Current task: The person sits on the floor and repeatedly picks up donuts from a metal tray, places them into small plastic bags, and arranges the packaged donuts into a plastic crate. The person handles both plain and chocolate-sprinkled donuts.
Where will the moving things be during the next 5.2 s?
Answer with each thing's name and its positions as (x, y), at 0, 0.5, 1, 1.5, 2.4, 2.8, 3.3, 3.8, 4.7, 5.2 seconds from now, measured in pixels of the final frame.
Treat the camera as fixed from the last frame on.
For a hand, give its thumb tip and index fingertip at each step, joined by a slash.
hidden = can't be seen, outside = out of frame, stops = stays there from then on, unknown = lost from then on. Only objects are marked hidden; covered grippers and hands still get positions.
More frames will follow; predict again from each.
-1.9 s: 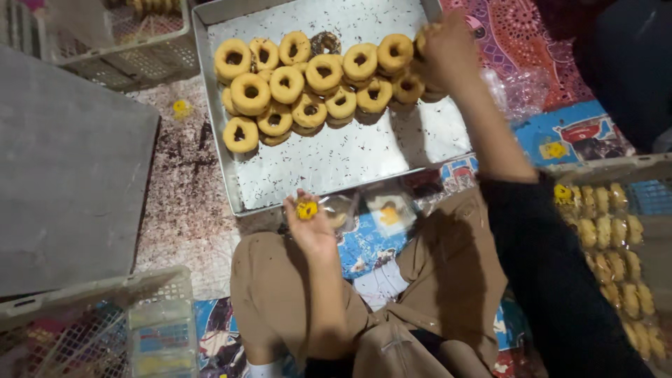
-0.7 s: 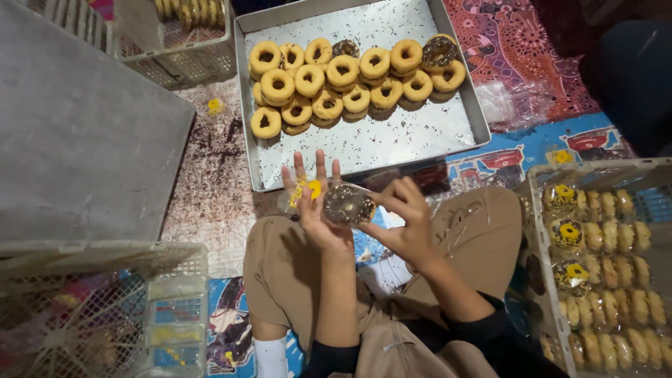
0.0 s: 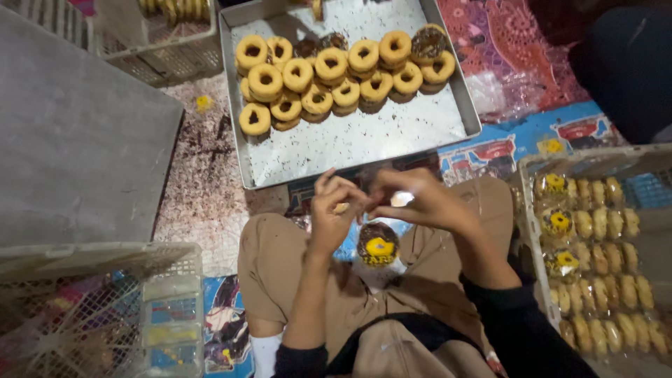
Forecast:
chocolate-sprinkled donut: (378, 244) (395, 205) (311, 229) (285, 261) (328, 203) (340, 199) stops
chocolate-sprinkled donut: (428, 43) (428, 43) (428, 43) (428, 43) (428, 43) (428, 43) (428, 43) (427, 87) (336, 199) (340, 205)
clear plastic bag with yellow label: (378, 246) (393, 204) (311, 231) (285, 261) (328, 203) (340, 199) stops
clear plastic bag with yellow label: hidden hidden hidden hidden (379, 201) (378, 195) (324, 175) (304, 179) (307, 187) (339, 203)
left hand: (356, 195)/(364, 194) (374, 225)/(371, 216) (288, 204)/(294, 202) (271, 268)/(270, 267) (313, 211)/(306, 212) (374, 199)/(352, 190) (300, 157)/(309, 159) (279, 183)/(300, 164) (317, 192)/(312, 161) (320, 199)/(321, 181)
right hand: (379, 212)/(378, 201) (375, 242)/(381, 227) (408, 216)/(397, 200) (330, 276)/(340, 277) (375, 185)/(376, 179) (387, 207)/(390, 201) (389, 172)/(384, 149) (420, 109)/(434, 86) (344, 217)/(346, 178) (362, 235)/(353, 224)

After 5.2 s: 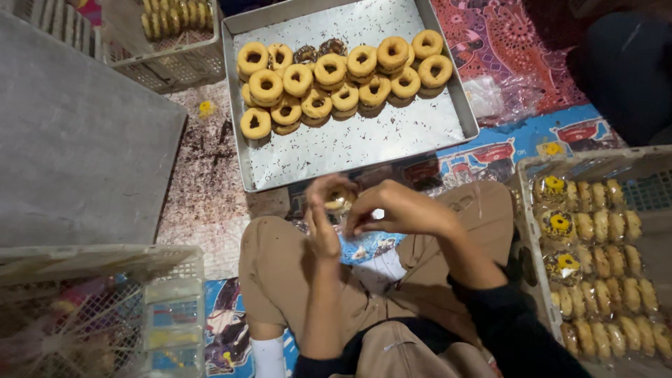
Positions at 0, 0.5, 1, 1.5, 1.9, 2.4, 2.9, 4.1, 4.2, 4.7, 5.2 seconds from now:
chocolate-sprinkled donut: (340, 197) (340, 197) (340, 197) (340, 197) (340, 197) (377, 210) (609, 268) (565, 296) stops
chocolate-sprinkled donut: (338, 197) (371, 209) (319, 235) (299, 266) (378, 222) (395, 218) (637, 274) hidden hidden hidden hidden
bagged donut with yellow label: (340, 202) (340, 202) (340, 202) (340, 202) (340, 202) (340, 202) (340, 202) (477, 281) (544, 291) (583, 314) hidden
clear plastic bag with yellow label: (340, 197) (340, 197) (340, 197) (340, 197) (340, 197) (377, 210) (610, 265) (565, 295) stops
clear plastic bag with yellow label: (338, 197) (369, 210) (318, 236) (298, 267) (378, 220) (393, 219) (638, 272) hidden hidden hidden hidden
left hand: (320, 194)/(321, 177) (359, 226)/(351, 223) (300, 216)/(301, 205) (288, 275)/(285, 277) (333, 220)/(322, 206) (364, 204)/(371, 204) (375, 203)/(384, 209) (489, 283)/(493, 256) (500, 274)/(502, 259) (312, 215)/(320, 208) (267, 263)/(279, 258)
right hand: (360, 228)/(351, 217) (366, 230)/(367, 215) (430, 211)/(427, 199) (310, 258)/(318, 266) (373, 223)/(377, 205) (397, 222)/(396, 203) (618, 268)/(643, 258) (474, 285)/(513, 242) (529, 298)/(577, 271) (590, 305)/(609, 278) (364, 175)/(365, 157)

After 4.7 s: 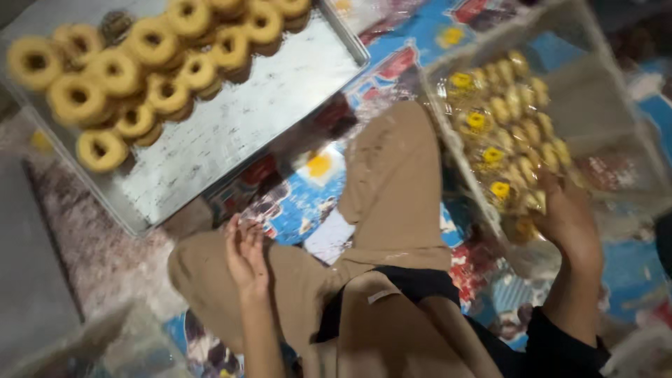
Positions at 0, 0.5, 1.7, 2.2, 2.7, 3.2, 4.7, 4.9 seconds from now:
bagged donut with yellow label: (522, 226) hidden hidden (528, 242) stops
chocolate-sprinkled donut: hidden hidden outside (232, 229) (182, 267) (212, 243) (241, 271) (258, 211)
clear plastic bag with yellow label: hidden hidden (171, 240) (206, 224) (151, 273) (209, 240) (243, 274) (259, 212)
left hand: (232, 230)/(239, 214) (210, 294)/(221, 281) (147, 261)/(159, 241) (192, 239)/(189, 210) (162, 285)/(131, 220) (208, 249)/(183, 231) (227, 289)/(229, 291) (243, 225)/(239, 226)
right hand: (527, 204)/(538, 172) (277, 149)/(271, 126) outside (250, 253)/(245, 223) (215, 259)/(209, 242) (225, 253)/(216, 246) (279, 243)/(283, 250) (303, 165)/(305, 161)

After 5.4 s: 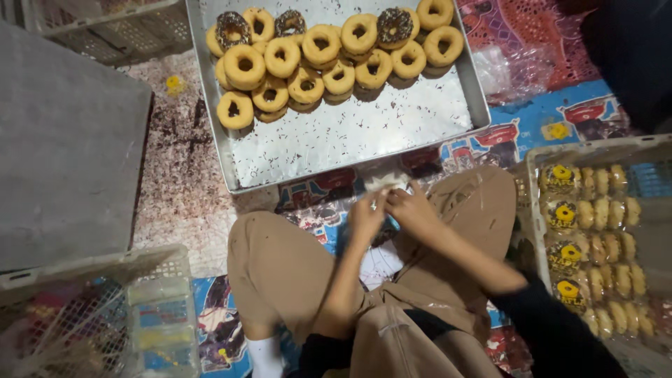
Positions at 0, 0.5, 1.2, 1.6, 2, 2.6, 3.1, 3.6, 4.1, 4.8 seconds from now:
chocolate-sprinkled donut: (344, 219) (361, 228) stops
chocolate-sprinkled donut: (395, 26) (394, 38) (334, 205) (365, 218) (381, 235) (376, 245) (305, 236) (357, 223) (368, 226) (382, 229)
clear plastic bag with yellow label: (344, 220) (361, 228) stops
clear plastic bag with yellow label: (384, 189) (278, 195) (331, 198) (364, 206) (376, 223) (377, 231) (305, 234) (356, 224) (366, 226) (382, 229)
clear plastic bag with yellow label: hidden hidden hidden hidden hidden hidden hidden hidden (378, 186) (260, 209)
left hand: (386, 193)/(386, 186) (248, 187)/(261, 180) (287, 192)/(305, 172) (318, 222)/(287, 209) (384, 259)/(372, 247) (354, 283)/(352, 276) (279, 229)/(281, 231) (336, 227)/(337, 225) (382, 191)/(363, 179) (237, 207)/(245, 202)
right hand: (394, 211)/(390, 205) (377, 80)/(400, 40) (347, 232)/(355, 195) (368, 227)/(361, 215) (413, 246)/(398, 233) (397, 254)/(386, 247) (318, 217)/(317, 220) (380, 190)/(391, 191) (397, 204)/(392, 197) (351, 70)/(353, 24)

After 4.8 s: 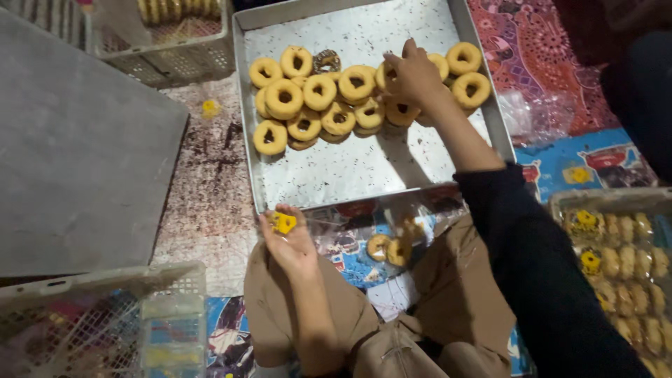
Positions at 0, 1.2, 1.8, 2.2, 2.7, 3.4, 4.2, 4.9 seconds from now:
chocolate-sprinkled donut: (378, 248) (378, 248) (378, 248) (378, 248) (378, 248) (365, 239) (332, 243) (332, 243)
chocolate-sprinkled donut: (392, 76) (384, 247) (416, 271) (346, 282) (313, 302) (378, 256) (379, 259) (380, 262)
clear plastic bag with yellow label: (378, 248) (378, 248) (378, 248) (378, 248) (378, 248) (365, 239) (332, 243) (332, 243)
clear plastic bag with yellow label: (286, 223) (384, 247) (414, 270) (346, 280) (314, 304) (378, 256) (379, 259) (380, 262)
clear plastic bag with yellow label: hidden hidden hidden hidden hidden hidden (408, 218) (292, 236)
left hand: (263, 218)/(272, 214) (346, 240)/(344, 215) (409, 312)/(406, 301) (324, 232)/(325, 232) (302, 304)/(300, 308) (363, 262)/(362, 226) (408, 223)/(415, 223) (266, 240)/(276, 224)
right hand: (381, 98)/(386, 57) (388, 277)/(380, 265) (415, 296)/(417, 289) (392, 260)/(379, 232) (347, 300)/(349, 286) (406, 260)/(388, 247) (418, 238)/(410, 231) (381, 97)/(408, 78)

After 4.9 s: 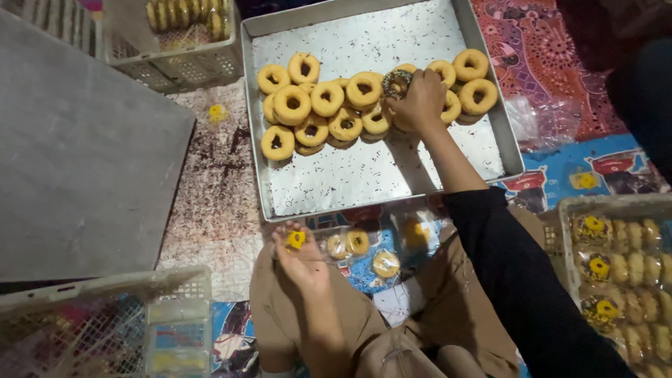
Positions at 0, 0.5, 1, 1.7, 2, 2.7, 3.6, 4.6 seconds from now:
chocolate-sprinkled donut: (385, 264) (385, 264) (385, 264) (385, 264) (385, 264) (385, 264) (385, 264) (448, 267)
chocolate-sprinkled donut: (398, 85) (405, 204) (357, 241) (417, 273) (444, 284) (391, 299) (293, 265) (425, 257)
clear plastic bag with yellow label: (385, 264) (385, 264) (385, 264) (385, 264) (385, 264) (385, 264) (385, 264) (449, 265)
clear plastic bag with yellow label: (297, 239) (328, 216) (345, 240) (419, 278) (435, 294) (392, 301) (294, 267) (426, 255)
left hand: (271, 243)/(281, 227) (302, 212)/(313, 202) (344, 234)/(324, 206) (421, 317)/(424, 304) (402, 325)/(408, 311) (373, 320)/(373, 311) (280, 268)/(274, 277) (433, 279)/(404, 236)
right hand: (387, 101)/(414, 82) (421, 225)/(425, 185) (382, 265)/(384, 243) (438, 306)/(433, 290) (422, 327)/(429, 325) (422, 268)/(416, 257) (316, 255)/(318, 266) (472, 267)/(463, 257)

